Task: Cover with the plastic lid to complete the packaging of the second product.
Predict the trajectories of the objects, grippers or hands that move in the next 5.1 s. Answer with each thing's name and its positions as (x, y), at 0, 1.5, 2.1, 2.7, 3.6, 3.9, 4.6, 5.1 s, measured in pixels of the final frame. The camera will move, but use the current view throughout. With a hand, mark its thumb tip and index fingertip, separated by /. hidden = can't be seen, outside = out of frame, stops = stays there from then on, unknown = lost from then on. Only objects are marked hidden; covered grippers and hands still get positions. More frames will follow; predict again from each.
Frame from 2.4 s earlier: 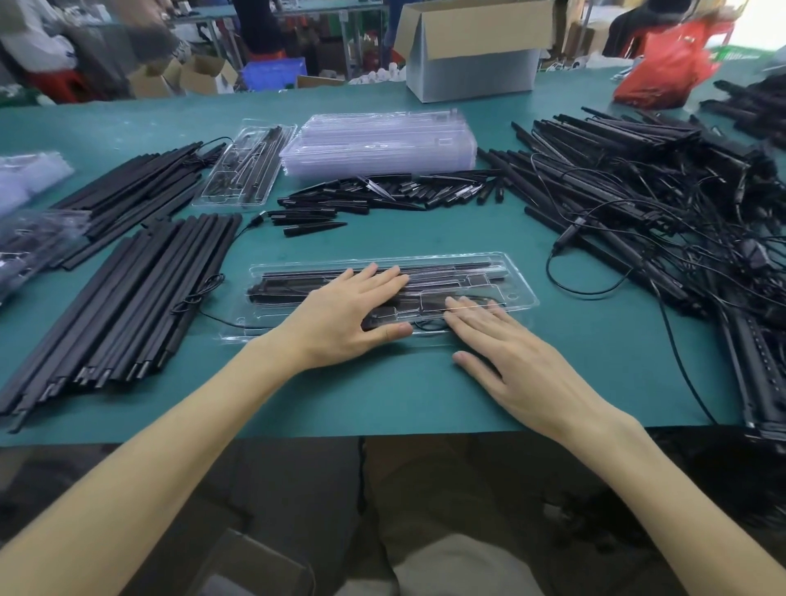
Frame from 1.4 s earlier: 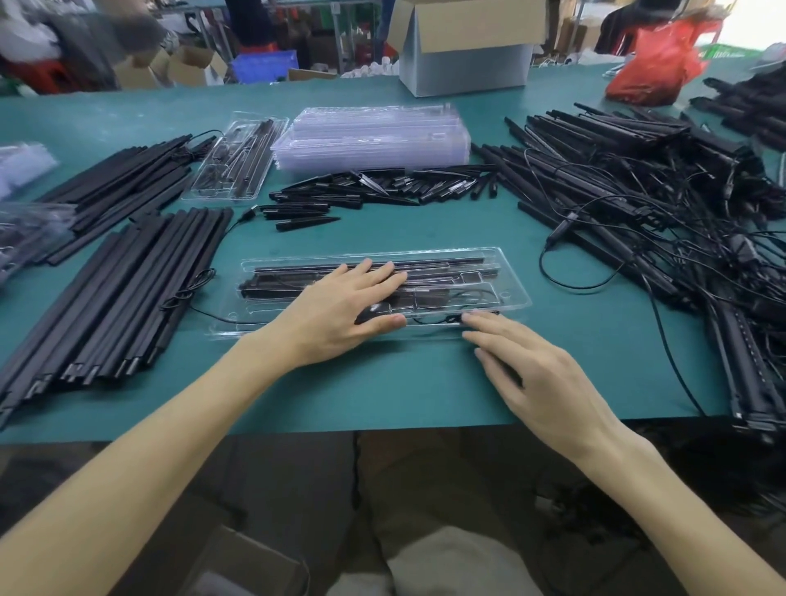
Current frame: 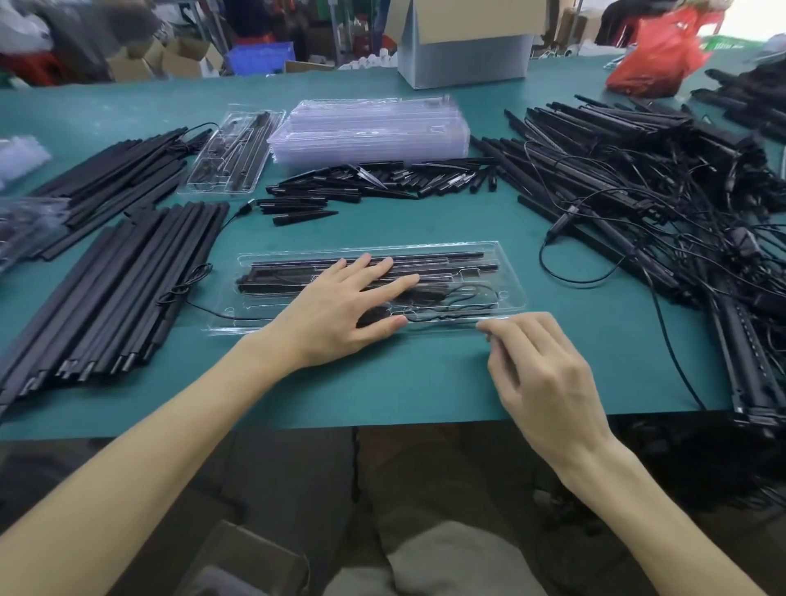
left hand: (401, 317)/(414, 272) (400, 322)/(417, 278) (419, 309)/(418, 273) (421, 290)/(413, 281) (423, 303)/(425, 278) (416, 311)/(425, 275) (411, 323)/(427, 276) (408, 319)/(425, 279)
right hand: (503, 339)/(493, 323) (460, 319)/(461, 311) (459, 319)/(462, 305) (462, 316)/(467, 315) (456, 345)/(454, 314) (470, 347)/(464, 323) (504, 293)/(506, 280) (501, 279)/(502, 281)

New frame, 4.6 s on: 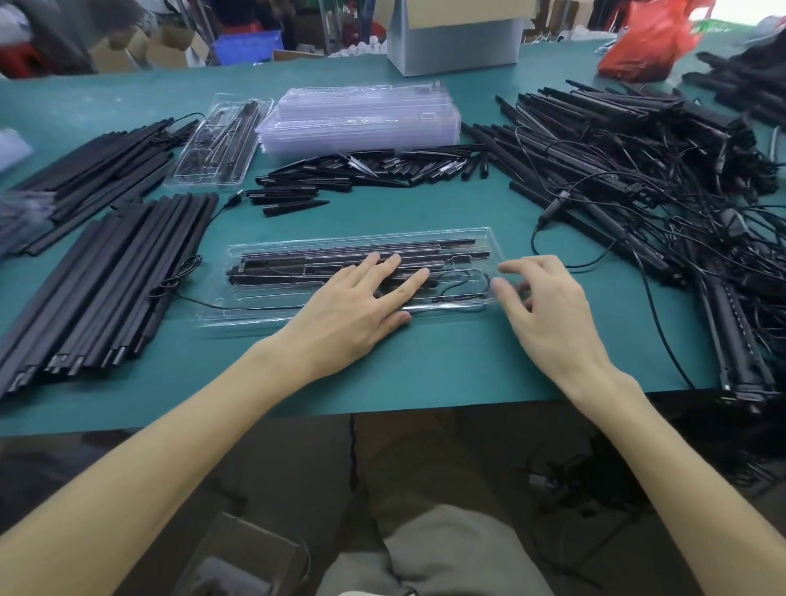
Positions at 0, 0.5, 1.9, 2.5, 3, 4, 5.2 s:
clear plastic package with black rods and cable: (359, 275) (359, 277) (355, 273) (354, 275) (355, 275) (353, 271) (375, 259)
left hand: (405, 311)/(420, 264) (401, 308)/(418, 267) (398, 303)/(406, 265) (399, 305)/(406, 269) (398, 305)/(405, 269) (398, 305)/(405, 261) (359, 259)/(362, 264)
right hand: (496, 279)/(498, 266) (494, 265)/(495, 267) (485, 274)/(485, 287) (488, 277)/(485, 291) (488, 277)/(485, 290) (488, 265)/(489, 288) (492, 240)/(514, 226)

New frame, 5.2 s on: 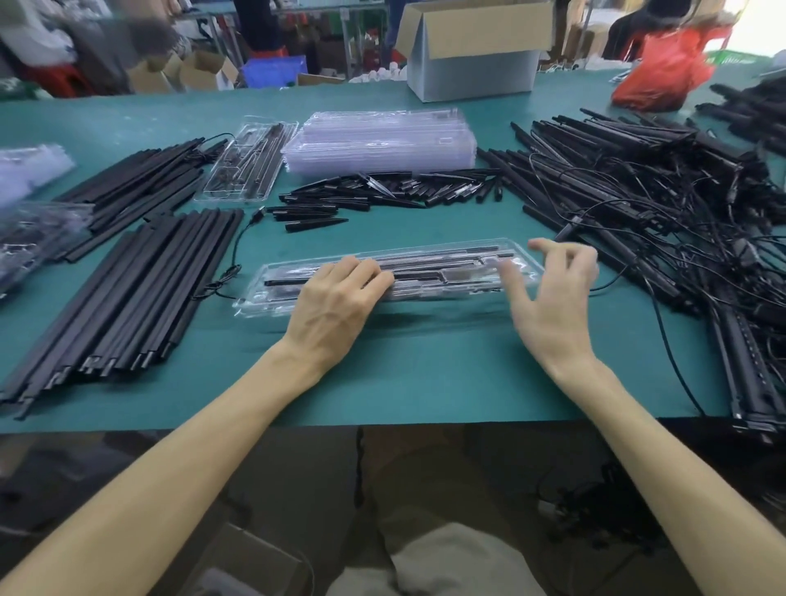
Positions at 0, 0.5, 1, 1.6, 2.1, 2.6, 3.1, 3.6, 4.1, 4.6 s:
clear plastic package with black rods and cable: (391, 276) (404, 277) stops
left hand: (376, 276)/(378, 281) (381, 278)/(386, 287) (386, 270)/(386, 286) (387, 286)/(382, 289) (391, 282)/(389, 287) (392, 281)/(388, 285) (396, 280)/(389, 286) (393, 288)/(386, 291) stops
right hand: (503, 262)/(526, 249) (443, 284)/(428, 290) (440, 272)/(430, 286) (435, 272)/(429, 293) (433, 274)/(429, 292) (434, 273)/(430, 288) (432, 275)/(431, 289) (431, 285)/(429, 294) (434, 276)/(431, 287) (436, 282)/(431, 289)

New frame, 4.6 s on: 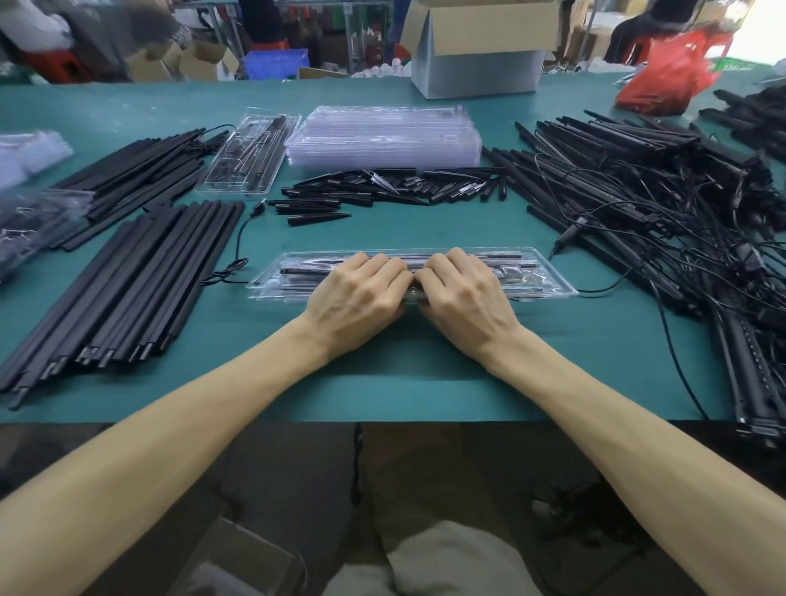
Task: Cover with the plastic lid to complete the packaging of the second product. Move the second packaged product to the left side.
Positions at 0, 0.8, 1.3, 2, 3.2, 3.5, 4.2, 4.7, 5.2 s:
clear plastic package with black rods and cable: (411, 274) (413, 275) (418, 267) (413, 266) (423, 249) (413, 249) (377, 292) (386, 271) outside
left hand: (394, 281)/(394, 285) (394, 291)/(390, 292) (327, 285)/(334, 273) (293, 287)/(291, 280) (327, 253)/(333, 259) (334, 235)/(342, 241) (286, 182)/(298, 196) (297, 216)/(332, 229) (327, 242)/(345, 231)
right hand: (441, 279)/(436, 287) (438, 284)/(435, 290) (452, 280)/(441, 282) (464, 287)/(449, 277) (461, 264)/(458, 248) (424, 285)/(435, 259) (443, 308)/(425, 332) (451, 306)/(438, 319) (331, 50)/(331, 70)

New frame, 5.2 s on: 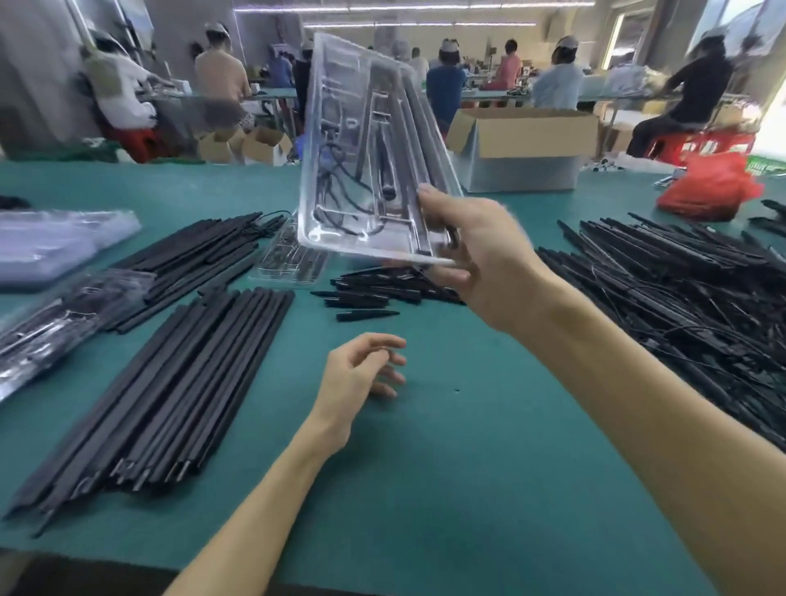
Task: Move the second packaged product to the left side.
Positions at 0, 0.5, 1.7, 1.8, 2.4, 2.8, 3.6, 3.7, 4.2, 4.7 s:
clear plastic package with black rods and cable: (375, 160) (283, 200) (276, 241) stops
right hand: (416, 195)/(413, 210) (300, 219)/(301, 235) (454, 242)/(451, 246) (459, 242)/(451, 245) (468, 234)/(456, 233) (459, 237)/(454, 239) (468, 229)/(451, 240) (468, 229)/(452, 239) (437, 241)/(445, 243) (434, 245)/(438, 243)

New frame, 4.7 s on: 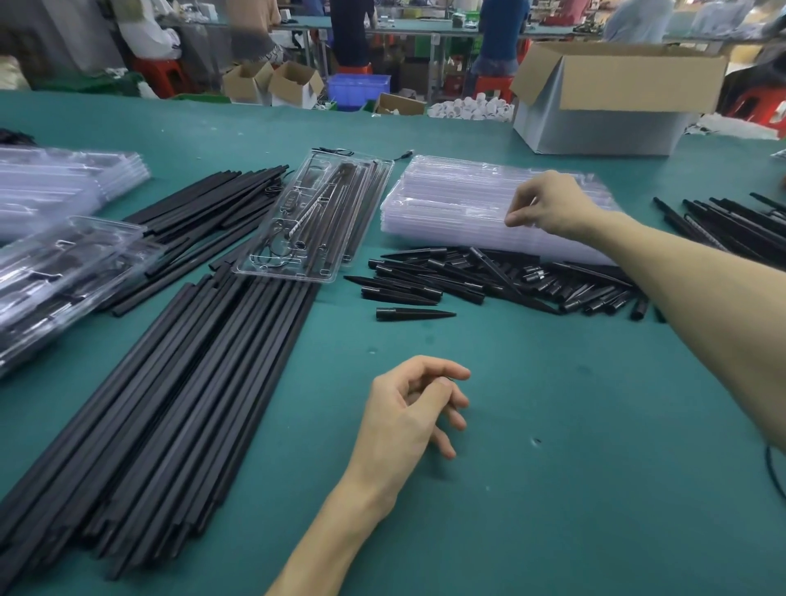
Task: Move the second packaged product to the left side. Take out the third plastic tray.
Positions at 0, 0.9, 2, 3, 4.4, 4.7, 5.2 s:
empty clear plastic tray: (499, 187) (497, 187) (502, 191) (510, 189) outside (584, 545) (584, 542)
left hand: (443, 386)/(466, 380) (448, 388)/(469, 382) (447, 387)/(470, 383) (451, 386)/(469, 382) (293, 371)/(280, 355) (274, 375)/(261, 340) (303, 360)/(277, 377)
right hand: (506, 224)/(512, 222) (508, 215)/(510, 220) (528, 193)/(517, 181) (561, 212)/(535, 200) outside/(603, 562) (631, 556)/(612, 532) (636, 553)/(608, 522)

